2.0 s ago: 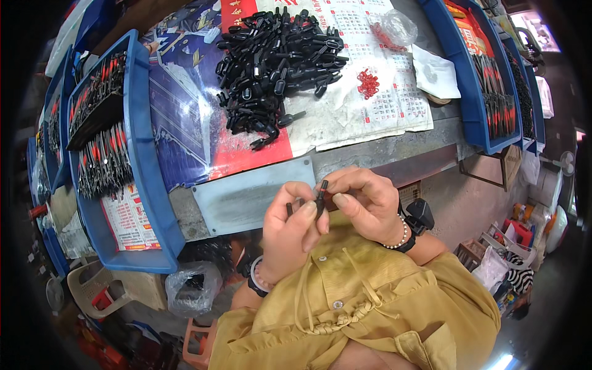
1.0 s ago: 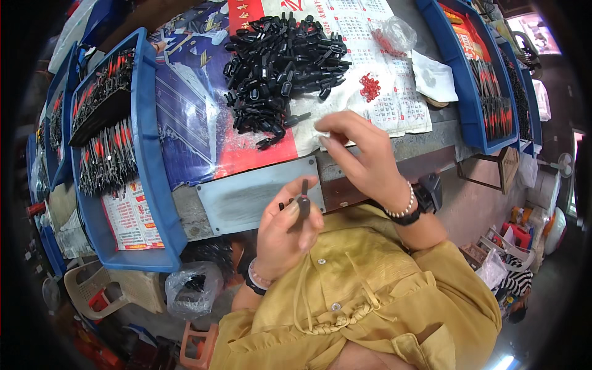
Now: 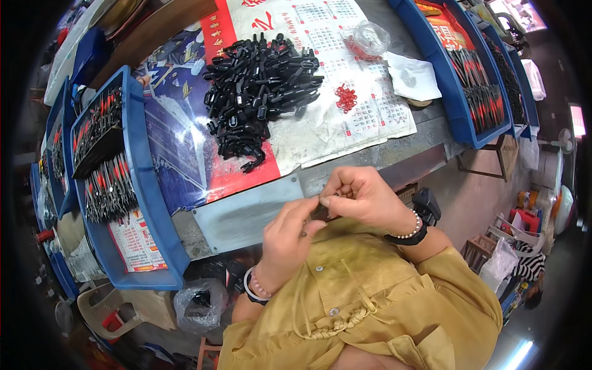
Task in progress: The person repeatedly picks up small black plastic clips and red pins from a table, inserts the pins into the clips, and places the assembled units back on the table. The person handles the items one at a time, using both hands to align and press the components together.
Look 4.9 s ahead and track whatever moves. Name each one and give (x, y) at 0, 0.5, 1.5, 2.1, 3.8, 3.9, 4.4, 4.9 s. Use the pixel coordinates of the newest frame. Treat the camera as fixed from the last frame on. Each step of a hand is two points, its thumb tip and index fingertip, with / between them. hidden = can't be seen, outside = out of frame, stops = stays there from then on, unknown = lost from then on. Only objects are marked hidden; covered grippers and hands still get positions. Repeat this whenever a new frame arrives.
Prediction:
black plastic clip: (320, 211) (309, 209) (302, 219) (300, 210) (310, 226) (310, 226) (301, 220) (301, 220)
bunch of black clips: (273, 230) (289, 233) (274, 229) (279, 222) (289, 244) (291, 244) (277, 237) (277, 237)
small red pin: hidden hidden hidden hidden hidden (313, 215) (301, 214) (302, 214)
left hand: (317, 218)/(316, 199) (304, 220)/(301, 201) (296, 231)/(307, 206) (301, 219)/(310, 201) (314, 238)/(305, 211) (313, 238)/(305, 214) (300, 231)/(291, 213) (300, 230)/(290, 216)
right hand: (326, 202)/(327, 201) (324, 185)/(325, 178) (344, 109)/(347, 105) (332, 156)/(328, 147) (320, 223)/(322, 216) (320, 224)/(324, 216) (318, 214)/(314, 207) (316, 219)/(311, 212)

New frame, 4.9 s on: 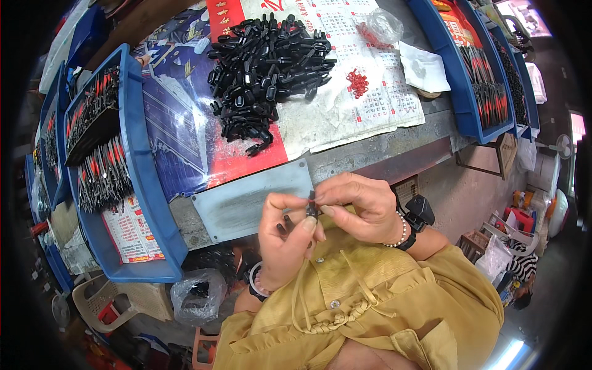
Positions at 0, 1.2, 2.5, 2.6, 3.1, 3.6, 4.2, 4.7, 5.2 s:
black plastic clip: (312, 207) (272, 217) hidden hidden hidden hidden hidden hidden hidden
black plastic clip: hidden (275, 131) (315, 199) (313, 201) (314, 197) (318, 197) (329, 199) (323, 206) (324, 214)
bunch of black clips: (284, 226) (258, 219) (291, 210) (288, 210) (289, 208) (293, 206) (296, 214) (294, 227) (297, 236)
left hand: (308, 218)/(298, 203) (257, 208)/(269, 207) (320, 205)/(310, 202) (315, 208)/(307, 205) (317, 207)/(313, 201) (322, 207)/(319, 198) (324, 211)/(320, 198) (320, 220)/(313, 201) (321, 226)/(312, 198)
right hand: (327, 207)/(322, 199) (272, 133)/(274, 120) (364, 103)/(364, 97) (362, 101)/(363, 97) (371, 106)/(373, 103) (369, 104)/(368, 104) (325, 173)/(321, 174) (329, 184)/(321, 186) (335, 209)/(331, 200)

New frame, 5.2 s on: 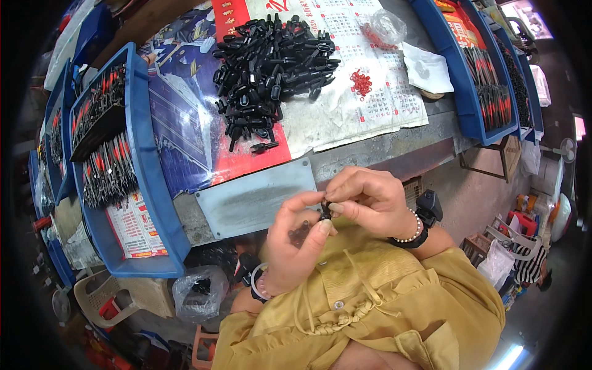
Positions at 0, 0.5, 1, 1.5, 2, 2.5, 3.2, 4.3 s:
black plastic clip: (326, 212) (323, 209) (316, 208) (309, 211) (286, 214) hidden hidden hidden
black plastic clip: (263, 147) (263, 147) (263, 147) (263, 147) (263, 147) (265, 153) (332, 198) (328, 199)
bunch of black clips: (299, 234) (298, 232) (290, 231) (281, 227) (259, 226) (246, 226) (301, 208) (293, 216)
small red pin: hidden (325, 202) (317, 201) (308, 209) (285, 210) hidden hidden hidden
left hand: (323, 224)/(315, 197) (324, 221)/(313, 203) (315, 222)/(307, 204) (305, 218)/(300, 192) (273, 218)/(289, 190) (248, 216)/(269, 225) (327, 201)/(326, 191) (320, 207)/(321, 196)
right hand: (337, 207)/(333, 198) (331, 206)/(335, 202) (330, 207)/(329, 199) (329, 202)/(323, 197) (310, 166)/(304, 160) (271, 159)/(270, 145) (348, 173)/(347, 171) (338, 172)/(330, 169)

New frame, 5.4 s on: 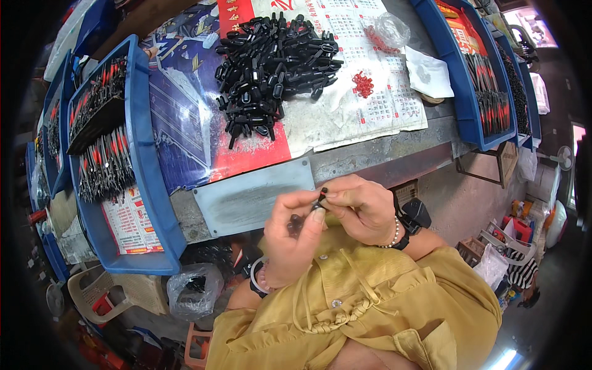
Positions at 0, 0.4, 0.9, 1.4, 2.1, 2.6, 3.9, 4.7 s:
black plastic clip: (318, 201) (313, 200) (307, 202) (264, 202) hidden hidden hidden hidden
bunch of black clips: (294, 225) (286, 224) (281, 226) (255, 211) (285, 211) (290, 197) (285, 198) (283, 208)
small red pin: (323, 194) (316, 194) (307, 205) hidden hidden hidden hidden hidden
left hand: (318, 213)/(311, 195) (312, 213)/(303, 194) (304, 213)/(297, 196) (261, 205)/(277, 192) (310, 205)/(313, 193) (316, 195)/(319, 187) (310, 196)/(316, 187) (310, 198)/(311, 189)
right hand: (326, 202)/(328, 195) (328, 201)/(327, 191) (322, 212)/(317, 204) (277, 133)/(285, 124) (333, 206)/(326, 194) (373, 119)/(373, 112) (365, 104)/(365, 100) (330, 168)/(319, 166)

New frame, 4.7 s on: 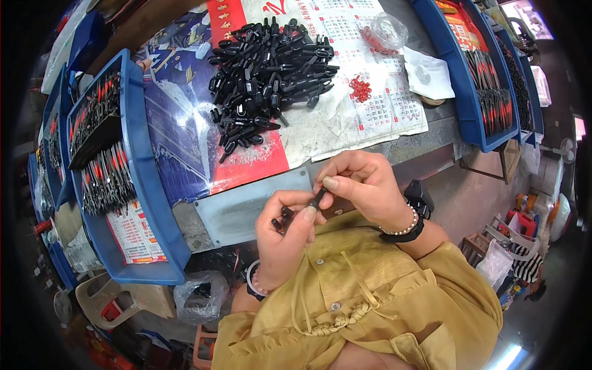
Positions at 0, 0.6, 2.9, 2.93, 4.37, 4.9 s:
black plastic clip: (316, 200) (321, 211) hidden hidden hidden hidden
black plastic clip: hidden hidden hidden hidden (301, 196) (284, 200)
bunch of black clips: (282, 220) (298, 236) hidden hidden hidden hidden
left hand: (308, 209)/(310, 200) (319, 223)/(315, 200) (212, 296)/(215, 288) (219, 288)/(222, 279) (297, 203)/(299, 181) (277, 203)/(291, 182)
right hand: (328, 180)/(317, 177) (328, 210)/(331, 203) (262, 262)/(257, 258) (269, 253)/(263, 249) (324, 201)/(317, 192) (365, 102)/(363, 100)

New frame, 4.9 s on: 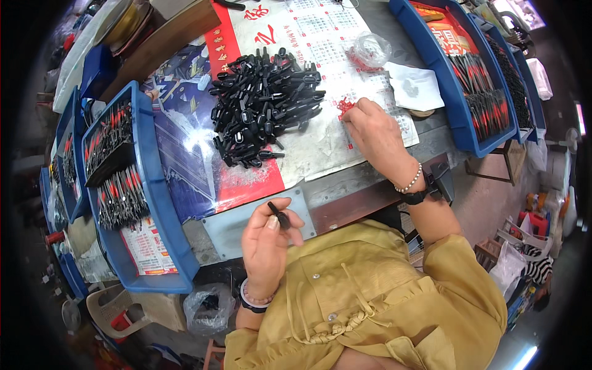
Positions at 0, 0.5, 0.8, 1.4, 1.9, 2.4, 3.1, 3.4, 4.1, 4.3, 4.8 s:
black plastic clip: (279, 216) (302, 218) (317, 219) (311, 228) (311, 233) (305, 227) (300, 236) (289, 244) (301, 236) (301, 240) (287, 223)
small red pin: hidden hidden hidden hidden hidden (306, 219) (301, 233) (301, 231) (302, 227) (301, 230) (287, 219)
left hand: (272, 219)/(285, 200) (307, 230)/(305, 212) (316, 230)/(315, 215) (307, 236)/(304, 220) (307, 238)/(305, 215) (302, 234)/(296, 216) (297, 244)/(288, 227) (274, 246)/(273, 241) (311, 246)/(290, 219) (311, 251)/(288, 227) (292, 235)/(278, 216)
right hand: (354, 122)/(352, 119) (351, 145)/(350, 141) (328, 193)/(321, 189) (317, 205)/(312, 206) (321, 223)/(317, 217) (315, 226)/(317, 215) (310, 235)/(308, 229) (296, 251)/(296, 245) (301, 211)/(298, 209) (300, 218)/(296, 212) (295, 214)/(291, 201)

